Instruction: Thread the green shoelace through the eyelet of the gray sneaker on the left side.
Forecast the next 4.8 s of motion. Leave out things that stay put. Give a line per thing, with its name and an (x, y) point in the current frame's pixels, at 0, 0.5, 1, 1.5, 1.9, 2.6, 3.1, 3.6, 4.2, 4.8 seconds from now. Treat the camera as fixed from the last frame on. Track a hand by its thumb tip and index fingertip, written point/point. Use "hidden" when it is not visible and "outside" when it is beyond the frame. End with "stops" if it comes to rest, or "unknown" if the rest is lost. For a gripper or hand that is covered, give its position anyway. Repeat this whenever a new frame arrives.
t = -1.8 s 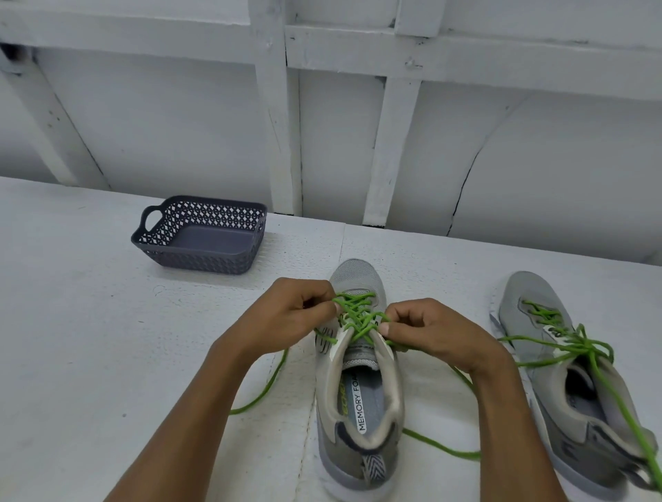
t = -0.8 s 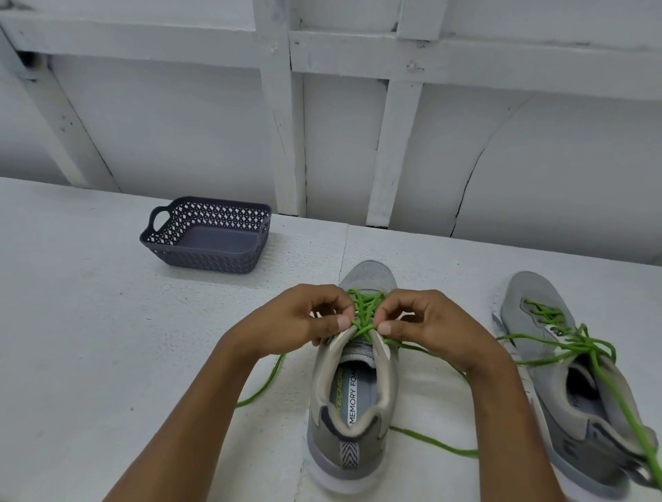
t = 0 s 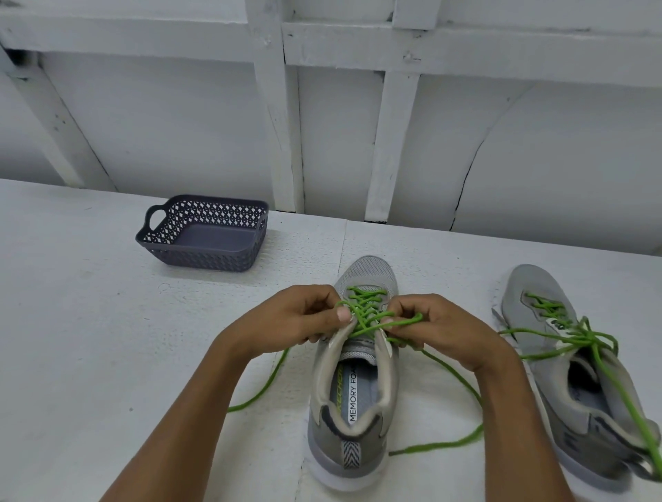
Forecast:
green shoelace: (367, 314) (365, 314) (366, 316) (363, 323) (361, 316) (362, 314) (362, 312) (365, 309) (369, 302) (365, 298)
left hand: (352, 311)/(336, 325) (320, 312)/(294, 320) (353, 305)/(330, 327) (281, 270)/(286, 287) (272, 272)/(263, 292) (298, 308)/(293, 308) (329, 300)/(322, 330) (348, 288)/(351, 293) (375, 257)/(373, 260) (359, 279)/(359, 278)
right hand: (377, 324)/(394, 336) (406, 329)/(410, 339) (380, 326)/(391, 336) (462, 285)/(470, 313) (428, 294)/(440, 310) (422, 302)/(428, 300) (401, 300)/(433, 341) (396, 278)/(389, 282) (388, 240)/(363, 284) (385, 274)/(387, 284)

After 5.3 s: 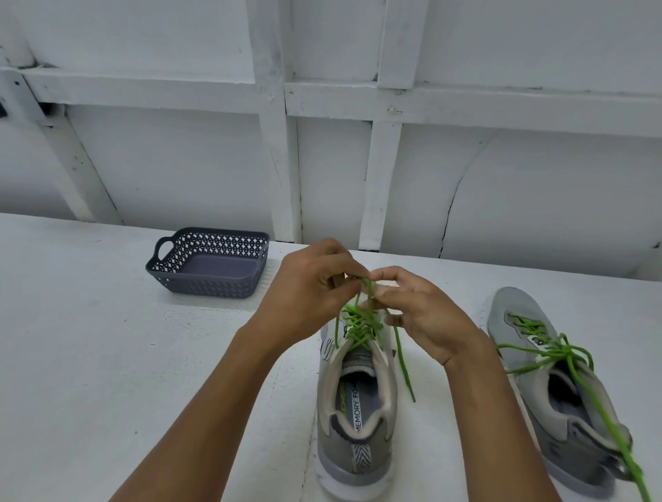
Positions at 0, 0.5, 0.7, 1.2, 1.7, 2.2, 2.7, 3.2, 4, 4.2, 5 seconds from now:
left hand: (359, 279)/(366, 274) (327, 257)/(334, 266) (317, 247)/(321, 257) (313, 281)/(318, 275) (342, 325)/(344, 320) (337, 329)/(333, 336) (333, 337)/(329, 344) (343, 328)/(333, 340) (322, 314)/(308, 331) (332, 281)/(345, 305) (347, 258)/(360, 237)
right hand: (369, 291)/(364, 281) (432, 253)/(441, 242) (424, 260)/(429, 251) (398, 286)/(393, 285) (388, 313)/(391, 323) (379, 348)/(384, 348) (392, 338)/(394, 340) (376, 346)/(385, 351) (383, 335)/(396, 351) (412, 273)/(416, 311) (394, 243)/(369, 237)

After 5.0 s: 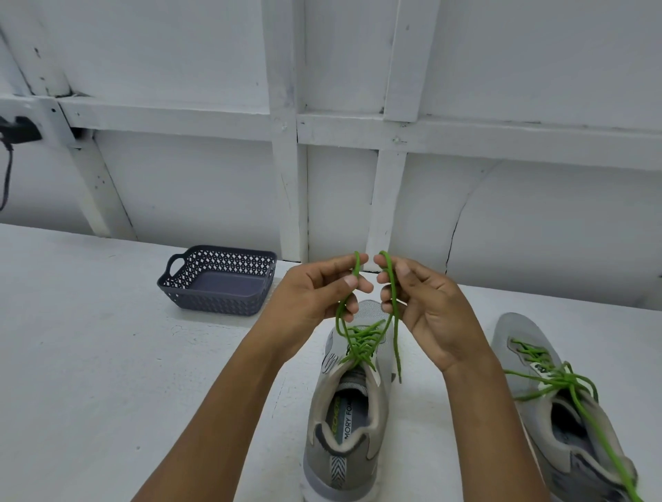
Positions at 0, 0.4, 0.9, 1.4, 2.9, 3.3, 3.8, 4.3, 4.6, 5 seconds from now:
green shoelace: (363, 331) (364, 328) (364, 327) (364, 323) (364, 324) (364, 324) (360, 343) (362, 350) (363, 350) (373, 352)
left hand: (352, 280)/(364, 260) (351, 277)/(340, 268) (365, 295)/(377, 292) (356, 269)/(366, 268) (328, 284)/(334, 295) (314, 288)/(318, 295) (301, 294)/(299, 302) (321, 313)/(319, 323) (352, 337)/(351, 344) (379, 342)/(364, 348)
right hand: (396, 267)/(373, 260) (392, 274)/(375, 261) (377, 279)/(401, 279) (374, 287)/(384, 291) (407, 270)/(398, 308) (399, 282)/(393, 300) (426, 293)/(441, 327) (386, 338)/(401, 360) (386, 350)/(382, 360) (375, 346)/(377, 350)

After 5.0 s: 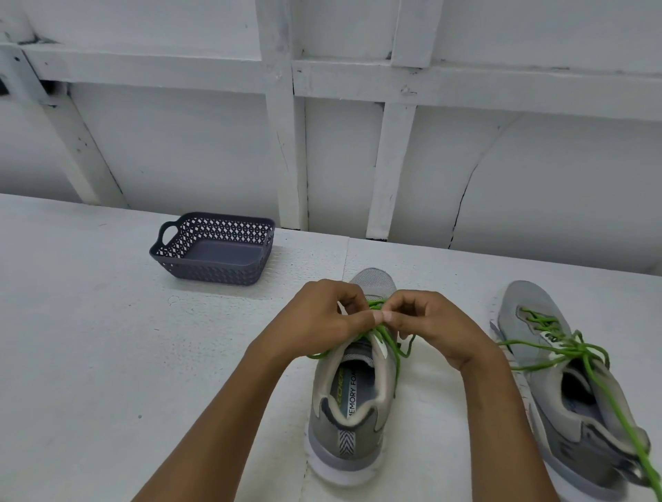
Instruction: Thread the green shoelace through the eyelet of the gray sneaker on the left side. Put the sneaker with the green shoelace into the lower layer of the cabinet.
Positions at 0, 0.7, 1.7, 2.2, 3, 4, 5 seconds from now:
gray sneaker: (355, 375) (355, 375) (355, 375) (355, 375) (358, 388) (445, 362) (368, 358)
gray sneaker: (568, 386) (568, 386) (568, 386) (568, 386) (568, 386) (556, 376) (448, 354)
green shoelace: (378, 323) (365, 322) (365, 320) (363, 315) (379, 314) (370, 300) (370, 300)
left hand: (384, 313)/(368, 319) (340, 341)/(322, 347) (333, 278)/(314, 285) (350, 282)/(341, 297) (383, 403)/(368, 351) (474, 393)/(451, 374) (401, 421)/(346, 350)
right hand: (380, 316)/(381, 320) (393, 362)/(398, 344) (406, 281)/(421, 306) (401, 289)/(401, 306) (406, 363)/(419, 386) (545, 421)/(562, 402) (410, 406)/(502, 376)

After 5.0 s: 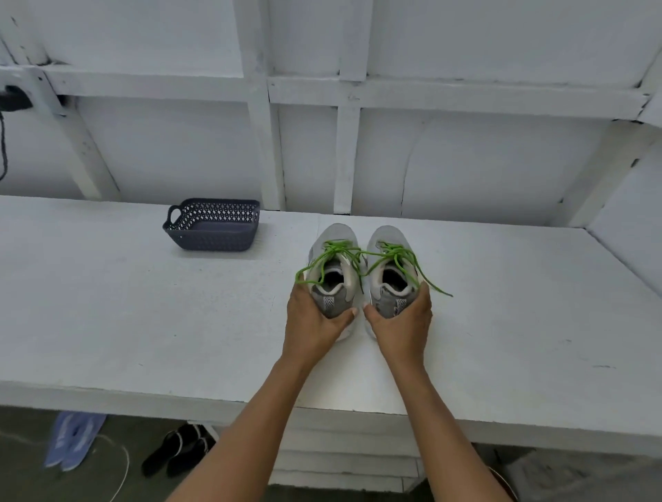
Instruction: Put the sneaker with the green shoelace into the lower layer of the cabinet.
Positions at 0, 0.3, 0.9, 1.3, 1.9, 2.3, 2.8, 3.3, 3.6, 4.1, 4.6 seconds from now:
gray sneaker: (334, 276) (332, 277) (336, 297) (329, 405) outside outside outside (300, 462) (309, 436) (316, 412) (316, 410)
gray sneaker: (391, 278) (391, 280) (393, 319) (402, 390) outside outside outside (343, 455) (346, 423) (352, 400) (351, 404)
left hand: (357, 309)/(319, 272) (353, 312)/(323, 280) (363, 332)/(324, 299) (366, 463)/(311, 397) outside outside outside (313, 486)/(289, 462) (325, 455)/(302, 435) (330, 426)/(308, 408) (333, 426)/(304, 400)
right hand: (363, 305)/(421, 281) (367, 311)/(408, 298) (370, 368)/(413, 347) (375, 458)/(447, 400) outside outside outside (324, 481)/(355, 456) (329, 448)/(356, 429) (335, 422)/(360, 402) (334, 429)/(362, 402)

